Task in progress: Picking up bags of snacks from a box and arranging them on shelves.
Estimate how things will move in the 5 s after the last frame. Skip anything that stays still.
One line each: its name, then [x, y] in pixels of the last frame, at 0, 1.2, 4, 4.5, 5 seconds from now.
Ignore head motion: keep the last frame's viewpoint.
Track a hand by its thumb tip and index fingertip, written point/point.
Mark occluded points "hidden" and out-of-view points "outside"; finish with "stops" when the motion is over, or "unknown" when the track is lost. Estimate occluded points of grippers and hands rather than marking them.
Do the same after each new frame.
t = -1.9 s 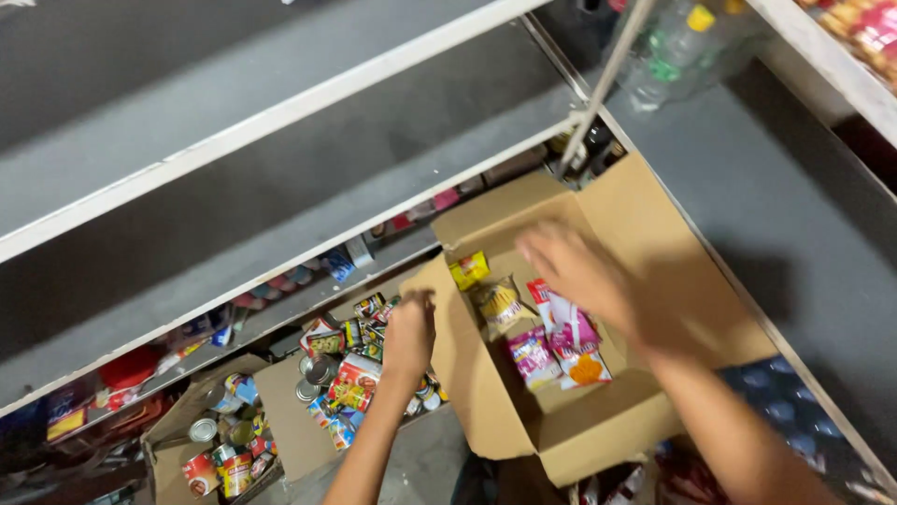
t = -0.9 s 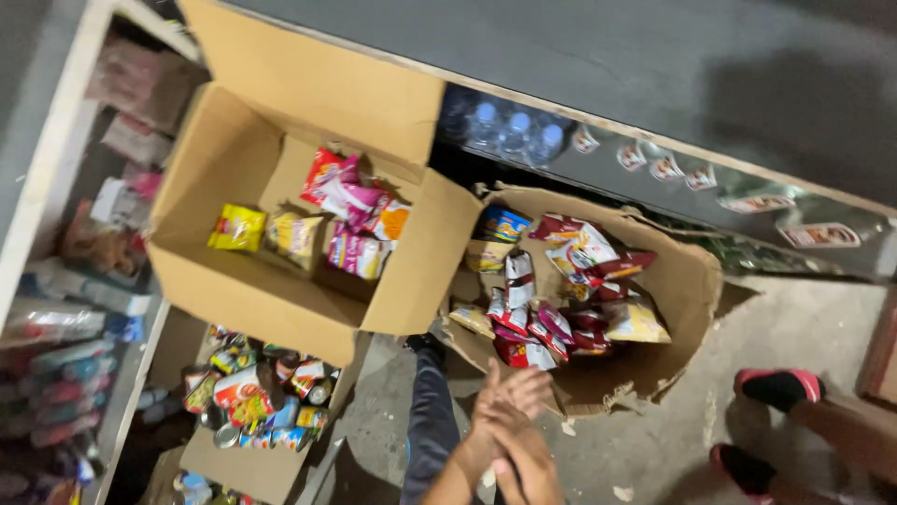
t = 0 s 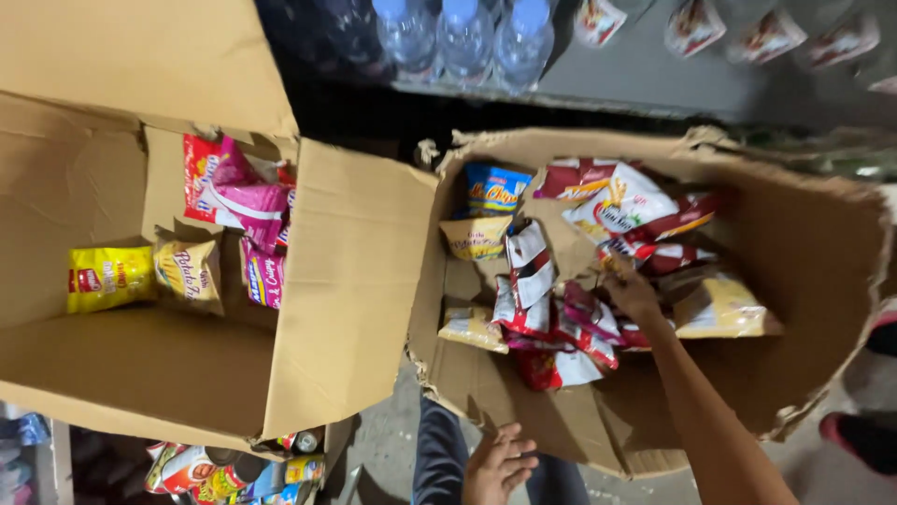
red Chippy snack bag: [586, 341] [617, 342] hidden hidden hidden
left hand: [501, 440]/[514, 429] [511, 394]/[519, 392] unknown
right hand: [597, 276]/[610, 247] [652, 333]/[653, 325] [415, 449]/[411, 427] outside outside

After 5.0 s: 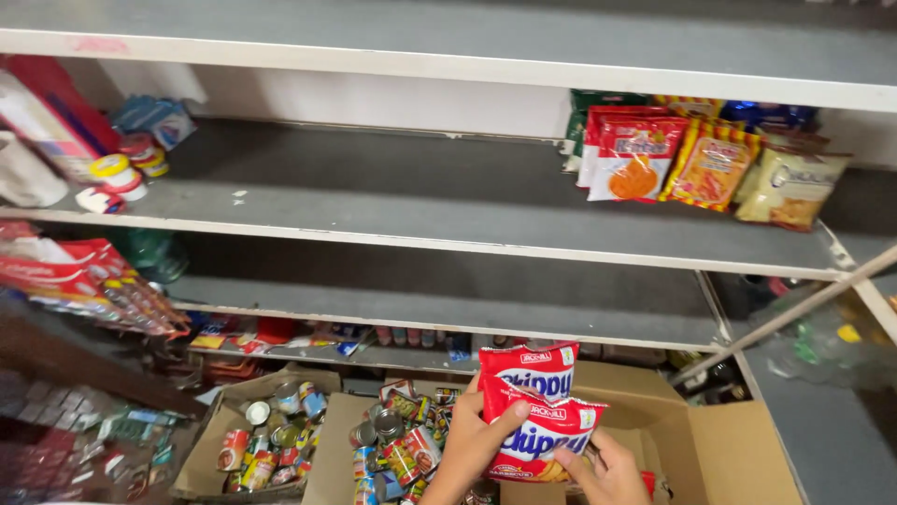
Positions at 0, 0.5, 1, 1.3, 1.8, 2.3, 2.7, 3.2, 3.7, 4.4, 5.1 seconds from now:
red Chippy snack bag: [544, 438] [547, 268] [507, 122] [514, 112] [507, 118] [519, 113] [519, 113] [519, 113] hidden hidden hidden
red Chippy snack bag: [527, 375] [395, 212] [395, 155] [401, 150] [421, 163] [464, 166] [514, 140] [517, 135] [533, 156] hidden hidden
left hand: [525, 406]/[528, 396] [422, 242]/[384, 222] [409, 183]/[393, 168] [412, 182]/[398, 166] [422, 194]/[413, 158] [447, 185]/[419, 130] [499, 153]/[492, 122] [501, 154]/[489, 113] [533, 218]/[524, 185] [515, 280]/[532, 240] outside
right hand: [560, 457]/[560, 420] [574, 295]/[577, 274] [529, 131]/[531, 126] [535, 120]/[543, 109] [519, 132]/[530, 138] [577, 242]/[585, 233] [593, 252]/[603, 246] [591, 254]/[599, 250] [591, 251]/[601, 243] outside outside

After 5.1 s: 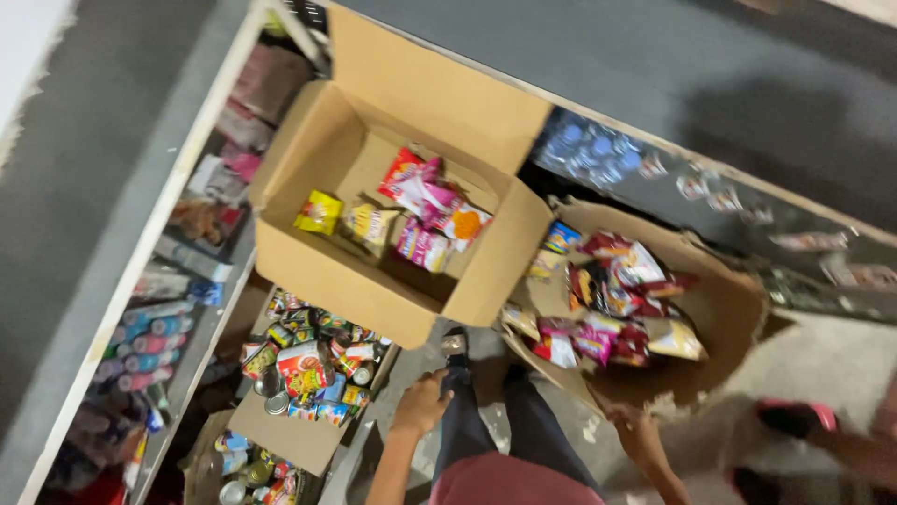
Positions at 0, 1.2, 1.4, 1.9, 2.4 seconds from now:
maroon snack bag: [629, 346] [629, 346] [629, 346] [618, 326] [595, 339]
left hand: [451, 397]/[445, 374] [551, 375]/[551, 369] [557, 354]/[559, 348] [566, 340]/[567, 335] [594, 356]/[583, 323]
right hand: [616, 417]/[610, 408] [608, 378]/[607, 371] [605, 369]/[608, 357] [622, 333]/[629, 317] [598, 342]/[593, 332]

